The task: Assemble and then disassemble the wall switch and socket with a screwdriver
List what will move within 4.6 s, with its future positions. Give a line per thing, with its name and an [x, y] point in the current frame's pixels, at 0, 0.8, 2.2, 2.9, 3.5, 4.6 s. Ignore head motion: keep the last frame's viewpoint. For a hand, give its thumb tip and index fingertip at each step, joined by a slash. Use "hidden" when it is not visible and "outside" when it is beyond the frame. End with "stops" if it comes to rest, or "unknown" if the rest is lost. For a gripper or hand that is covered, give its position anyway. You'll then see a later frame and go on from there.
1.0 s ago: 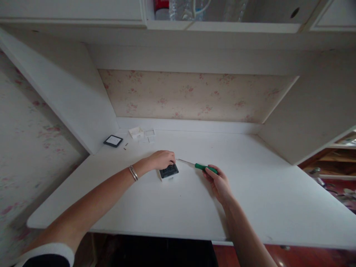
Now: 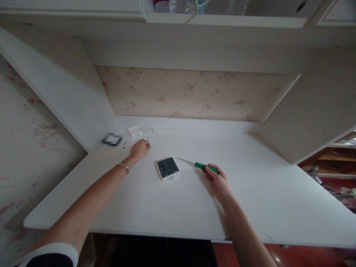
green-handled screwdriver: [199, 165] [205, 164] [162, 148] [166, 149] [168, 149] [165, 151]
left hand: [150, 146]/[150, 148] [161, 163]/[159, 155] unknown
right hand: [207, 168]/[209, 165] [215, 158]/[216, 156] [163, 133]/[160, 138] [162, 138]/[169, 137] [161, 141]/[172, 139] [167, 150]/[162, 145]

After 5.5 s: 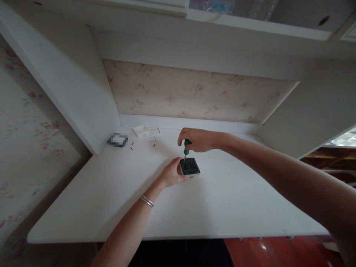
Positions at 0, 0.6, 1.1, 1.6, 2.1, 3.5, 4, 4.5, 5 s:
left hand: [189, 179]/[185, 159] [189, 179]/[185, 159] [190, 178]/[185, 159] [189, 178]/[185, 161] [189, 178]/[184, 161] [188, 174]/[186, 163] [187, 174]/[186, 163] [186, 172]/[185, 163] [186, 171]/[186, 163]
right hand: [186, 147]/[180, 146] [181, 141]/[180, 140] [184, 149]/[181, 142] [186, 145]/[182, 141] [184, 144]/[184, 143] [187, 143]/[184, 142] [186, 145]/[186, 143] [189, 147]/[183, 141] [189, 147]/[184, 144]

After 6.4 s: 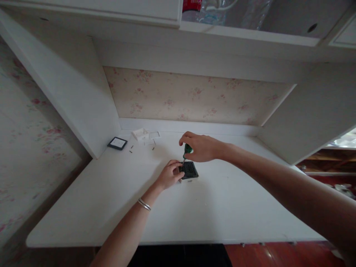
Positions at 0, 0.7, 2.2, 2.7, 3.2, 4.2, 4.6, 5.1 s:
green-handled screwdriver: [186, 152] [189, 152] [223, 172] stops
left hand: [183, 173]/[184, 167] [183, 172]/[184, 167] [186, 169]/[185, 172] [186, 168]/[184, 170] [186, 168]/[184, 171] [188, 183]/[187, 161] [188, 182]/[186, 159] [188, 183]/[188, 167]
right hand: [186, 154]/[180, 145] [194, 147]/[189, 144] [236, 171]/[236, 172] stops

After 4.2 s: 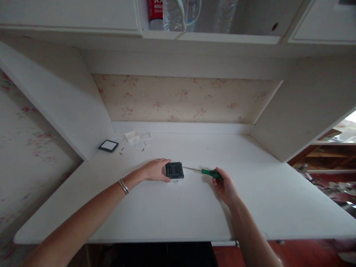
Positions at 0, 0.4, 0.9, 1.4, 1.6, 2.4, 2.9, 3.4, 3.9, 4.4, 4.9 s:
green-handled screwdriver: [204, 171] [204, 172] [204, 172] [204, 172] [204, 172] [202, 172] [195, 173] stops
black socket module: [174, 170] [174, 170] [174, 170] [175, 170] [174, 171] [170, 166] [154, 164] [143, 160] stops
left hand: [170, 182]/[172, 161] [170, 181]/[171, 159] [171, 182]/[172, 167] [170, 185]/[172, 165] [170, 186]/[170, 166] [171, 178]/[167, 157] [157, 176]/[154, 159] [146, 168]/[141, 155] [141, 162]/[142, 158] stops
right hand: [216, 169]/[217, 172] [216, 168]/[217, 171] [216, 169]/[216, 171] [216, 169]/[217, 171] [216, 168]/[217, 171] [214, 170]/[214, 171] [199, 180]/[199, 175] stops

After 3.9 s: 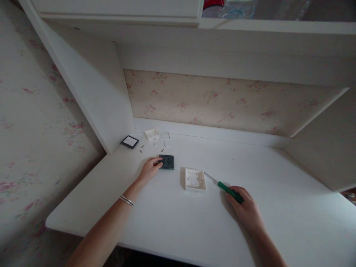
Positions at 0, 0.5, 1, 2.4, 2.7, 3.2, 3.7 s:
black socket module: [166, 162] [165, 162] [167, 163] [175, 151] [177, 147] [175, 145] [175, 145]
white square mounting box: [195, 179] [195, 179] [195, 179] [195, 179] [195, 179] [194, 181] [192, 158]
left hand: [162, 163]/[163, 159] [162, 163]/[162, 158] [163, 162]/[164, 160] [179, 161]/[183, 156] [179, 157]/[183, 152] [198, 175]/[201, 165] [191, 166]/[196, 166]

